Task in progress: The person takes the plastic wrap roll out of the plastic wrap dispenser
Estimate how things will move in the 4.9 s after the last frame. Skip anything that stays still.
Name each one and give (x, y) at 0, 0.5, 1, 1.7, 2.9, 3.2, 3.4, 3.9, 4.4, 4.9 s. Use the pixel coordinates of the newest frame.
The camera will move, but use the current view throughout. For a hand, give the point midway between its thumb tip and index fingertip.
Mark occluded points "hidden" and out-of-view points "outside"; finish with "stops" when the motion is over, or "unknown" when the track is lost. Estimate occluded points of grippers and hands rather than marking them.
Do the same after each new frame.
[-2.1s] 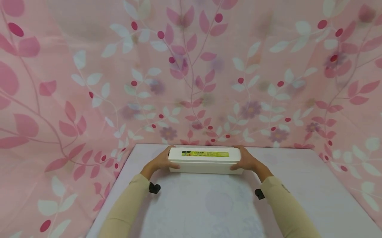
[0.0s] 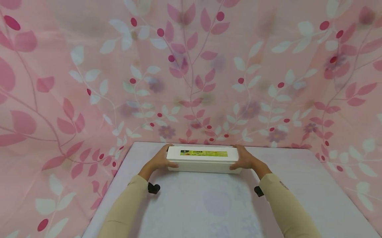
white dispenser lid with yellow-green label: (203, 154) (203, 153) (203, 153) (203, 153) (203, 152) (202, 153) (201, 155) (200, 163) (200, 170) (200, 176)
left hand: (175, 156) (176, 154) (175, 155) (175, 155) (171, 154) (169, 154) (168, 156) (165, 164) (165, 171) (165, 178)
right hand: (230, 157) (230, 157) (230, 158) (231, 156) (232, 156) (232, 158) (232, 160) (232, 166) (232, 174) (232, 179)

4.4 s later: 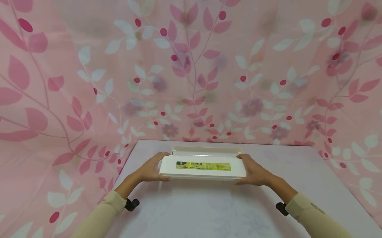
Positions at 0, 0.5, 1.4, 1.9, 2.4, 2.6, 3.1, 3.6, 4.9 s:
white dispenser lid with yellow-green label: (203, 167) (203, 173) (202, 180) stops
left hand: (169, 168) (169, 175) (169, 182) (170, 182) (169, 182) stops
right hand: (235, 170) (234, 176) (232, 184) stops

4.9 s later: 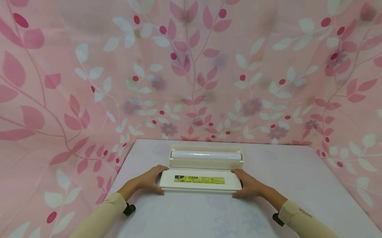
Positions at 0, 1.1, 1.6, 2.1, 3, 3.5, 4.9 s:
left hand: (165, 182) (151, 162) (148, 156) (149, 154) (154, 152) (165, 150) (177, 152)
right hand: (231, 183) (252, 172) (261, 160) (261, 159) (257, 158) (251, 153) (230, 151)

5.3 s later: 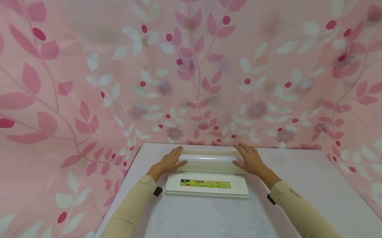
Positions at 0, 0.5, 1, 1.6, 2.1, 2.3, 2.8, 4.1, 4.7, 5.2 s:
right hand: (233, 155) (229, 158) (225, 159) (222, 160) (222, 160) (222, 160) (218, 160) stops

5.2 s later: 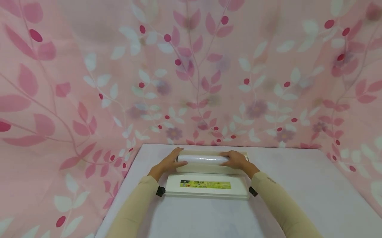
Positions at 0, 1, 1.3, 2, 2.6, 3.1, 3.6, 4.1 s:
plastic wrap roll: (211, 160) (211, 157) (211, 157) (211, 155) (212, 153) (213, 153) (215, 152) (216, 151)
right hand: (218, 160) (219, 159) (219, 159) (219, 157) (221, 156) (223, 154) stops

